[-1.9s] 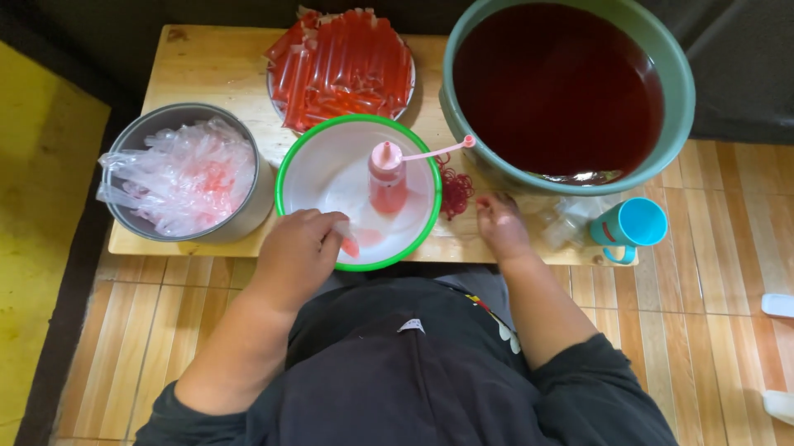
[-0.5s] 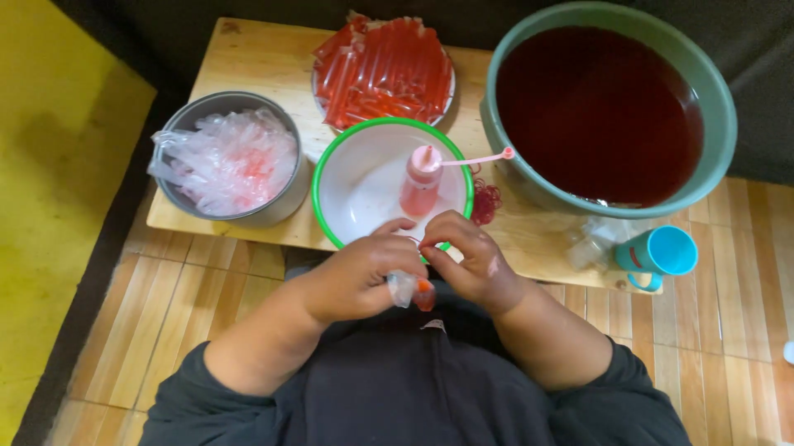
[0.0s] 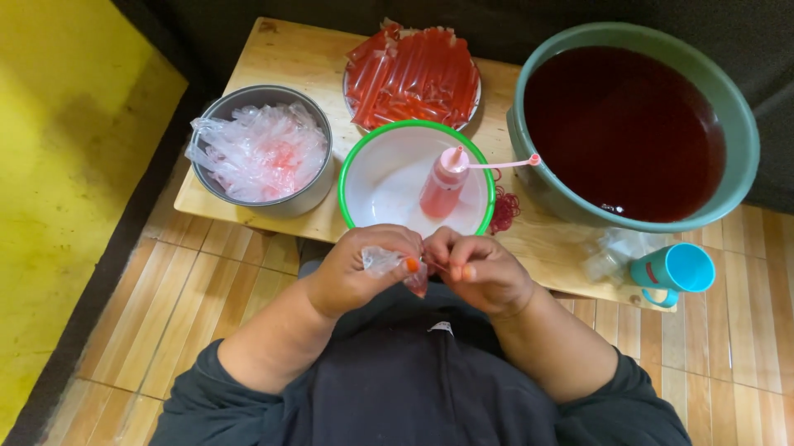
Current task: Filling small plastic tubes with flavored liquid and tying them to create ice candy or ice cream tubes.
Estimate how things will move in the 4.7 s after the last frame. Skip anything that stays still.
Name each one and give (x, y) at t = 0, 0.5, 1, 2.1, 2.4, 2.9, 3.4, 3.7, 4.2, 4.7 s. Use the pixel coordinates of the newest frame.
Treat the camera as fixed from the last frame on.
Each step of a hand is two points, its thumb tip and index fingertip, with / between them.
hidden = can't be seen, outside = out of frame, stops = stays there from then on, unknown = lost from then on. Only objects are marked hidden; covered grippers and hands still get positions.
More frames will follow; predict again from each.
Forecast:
plastic tube of red liquid: (413, 275) (403, 273) (471, 261) (416, 239) (407, 295) (421, 257) (430, 265) (472, 258) (425, 271) (419, 271)
red rubber band: (434, 265) (435, 257) hidden hidden (429, 249) hidden hidden hidden hidden hidden
left hand: (423, 266)/(428, 272) (414, 259)/(415, 269) (445, 271)/(448, 265) (409, 232)/(428, 230) (418, 232)/(426, 231) (418, 243)/(438, 237) (419, 243)/(435, 242) (427, 285)/(444, 286) (424, 252)/(441, 251) (411, 230)/(412, 224)
right hand: (464, 274)/(454, 280) (494, 258)/(493, 267) (397, 337)/(398, 314) (433, 301)/(437, 288) (455, 263)/(459, 261) (413, 305)/(415, 285) (434, 281)/(438, 274) (429, 304)/(432, 286) (426, 256)/(422, 234) (420, 250)/(423, 252)

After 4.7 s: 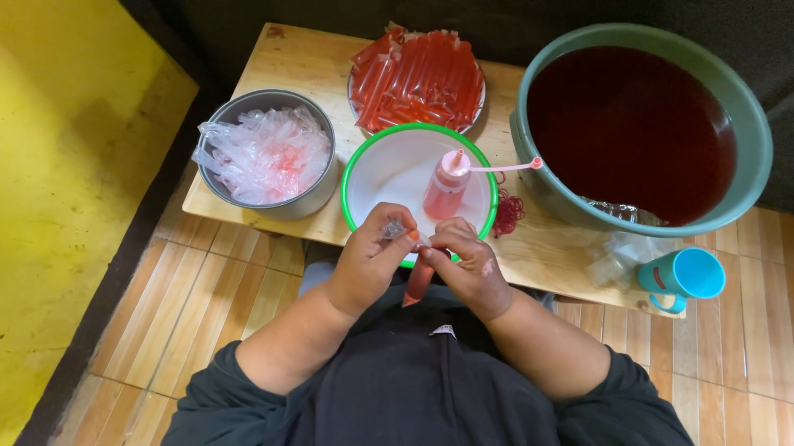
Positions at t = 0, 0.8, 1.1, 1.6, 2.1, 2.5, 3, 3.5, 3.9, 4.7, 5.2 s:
plastic tube of red liquid: (419, 273) (417, 265) (420, 219) (426, 237) (437, 225) (437, 225) (425, 237) hidden hidden (435, 227) (397, 196)
left hand: (412, 232)/(413, 225) (421, 255)/(426, 246) (434, 220)/(452, 191) (439, 224)/(451, 215) (433, 226)/(449, 219) (435, 227)/(443, 230) (438, 219)/(452, 221) (448, 246)/(455, 244) (434, 227)/(438, 229) (435, 232)/(439, 202) (407, 202)/(400, 177)
right hand: (421, 252)/(424, 254) (427, 240)/(431, 237) (432, 215)/(433, 213) (442, 210)/(448, 207) (470, 217)/(460, 220) (451, 230)/(434, 209) (449, 222)/(455, 217) (493, 227)/(456, 233) (426, 269)/(427, 223) (433, 258)/(441, 231) (442, 251)/(439, 241)

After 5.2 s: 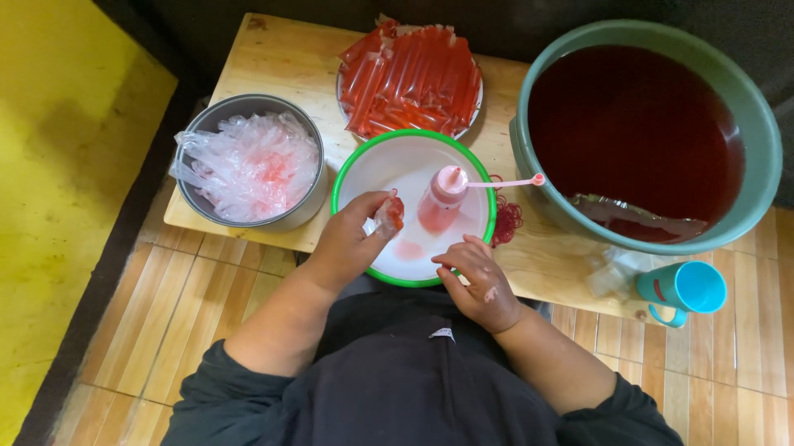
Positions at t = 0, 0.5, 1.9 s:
plastic tube of red liquid: (391, 214) (378, 185) (372, 38)
left hand: (402, 222)/(394, 194) (382, 186)/(376, 172) (374, 56)/(374, 37)
right hand: (439, 270)/(435, 260) (483, 267)/(477, 263) (497, 261)/(492, 261)

